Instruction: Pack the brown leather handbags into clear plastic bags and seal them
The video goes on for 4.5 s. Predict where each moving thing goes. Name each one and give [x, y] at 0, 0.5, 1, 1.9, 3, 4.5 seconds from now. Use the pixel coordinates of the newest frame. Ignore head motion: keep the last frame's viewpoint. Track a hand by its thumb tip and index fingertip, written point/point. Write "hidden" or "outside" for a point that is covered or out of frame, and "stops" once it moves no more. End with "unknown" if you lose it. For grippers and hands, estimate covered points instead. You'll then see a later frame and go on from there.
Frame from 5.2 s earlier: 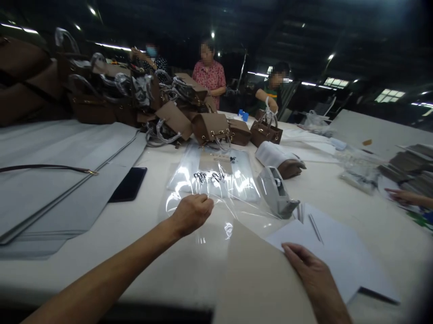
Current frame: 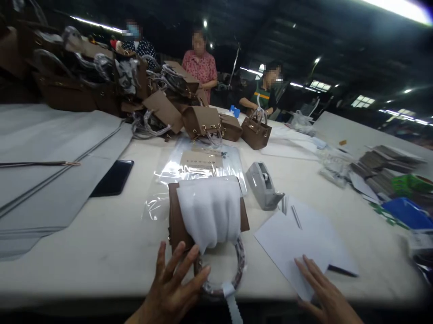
clear plastic bag with black logo: [162, 198] [162, 198] [162, 198] [194, 186] [201, 182] [206, 191]
white card sheet: [294, 248] [305, 257] [218, 213] [204, 216] [202, 210] [202, 210]
left hand: [198, 283]/[204, 272] [162, 273]/[186, 267] [170, 200]/[176, 181] [182, 207]/[183, 193] [190, 167]/[190, 170] [176, 173]/[181, 174]
right hand: [301, 295]/[297, 262] [317, 262]/[339, 261] [245, 206]/[243, 204] unknown

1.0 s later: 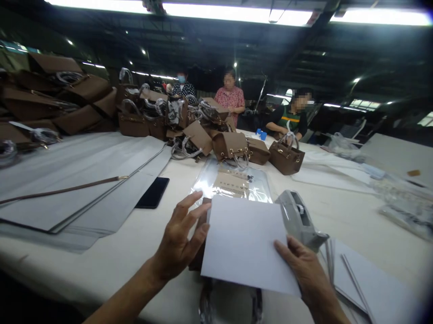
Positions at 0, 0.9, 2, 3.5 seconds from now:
clear plastic bag with black logo: [213, 193] [222, 200] [227, 200] [237, 210]
white card sheet: [247, 245] [234, 247] [231, 238] [231, 238]
left hand: [206, 225]/[213, 207] [213, 232]/[213, 216] [219, 189]/[219, 192] [206, 194]/[210, 195]

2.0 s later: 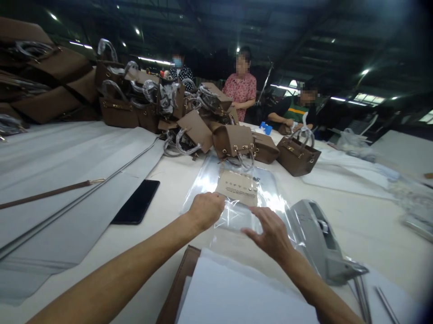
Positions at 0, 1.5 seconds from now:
clear plastic bag with black logo: [237, 229] [243, 243]
left hand: [223, 204]/[222, 207] [206, 210]/[210, 208]
right hand: [245, 224]/[248, 214] [302, 246]/[291, 257]

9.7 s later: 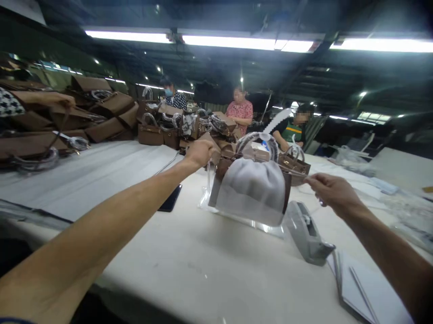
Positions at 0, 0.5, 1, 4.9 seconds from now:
brown leather handbag with white wrap: [250, 189] [255, 188] [237, 246] [252, 258]
clear plastic bag with black logo: [249, 191] [253, 180] [236, 230] [254, 243]
left hand: [216, 151]/[213, 156] [212, 108]/[212, 114] [218, 152]/[214, 157] [226, 162]/[222, 171]

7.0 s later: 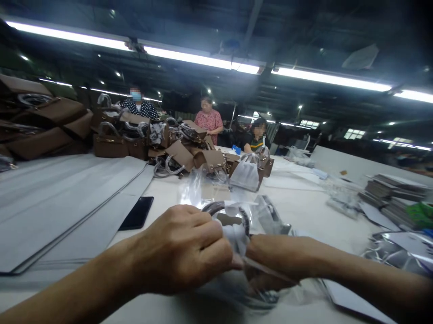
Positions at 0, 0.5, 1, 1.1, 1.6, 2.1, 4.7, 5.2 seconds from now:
brown leather handbag with white wrap: [233, 248] [236, 229] [234, 235] [233, 228] [222, 242] [231, 242] hidden hidden
clear plastic bag with black logo: [237, 257] [237, 240] [233, 231] [234, 230] [219, 240] [223, 229] hidden hidden
left hand: [233, 257]/[210, 255] [233, 260]/[223, 258] [227, 242]/[220, 241] [230, 228]/[217, 230] [192, 231]/[195, 212] [184, 179]/[174, 179] unknown

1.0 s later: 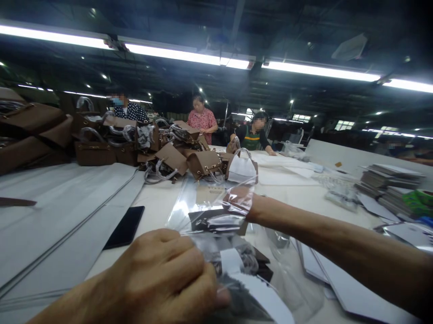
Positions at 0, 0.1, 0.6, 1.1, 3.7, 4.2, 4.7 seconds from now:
brown leather handbag with white wrap: [230, 261] [229, 252] [214, 274] [225, 272] hidden hidden hidden
clear plastic bag with black logo: [230, 248] [231, 246] [214, 260] [218, 247] hidden hidden [283, 192]
left hand: [217, 288]/[207, 287] [220, 267]/[203, 271] [173, 268]/[179, 238] [163, 196]/[155, 193] unknown
right hand: [227, 208]/[228, 213] [226, 209]/[228, 212] [265, 223]/[254, 212] [282, 193]/[306, 193] [253, 154]/[257, 150] [243, 148]/[248, 151] [237, 149]/[245, 147]

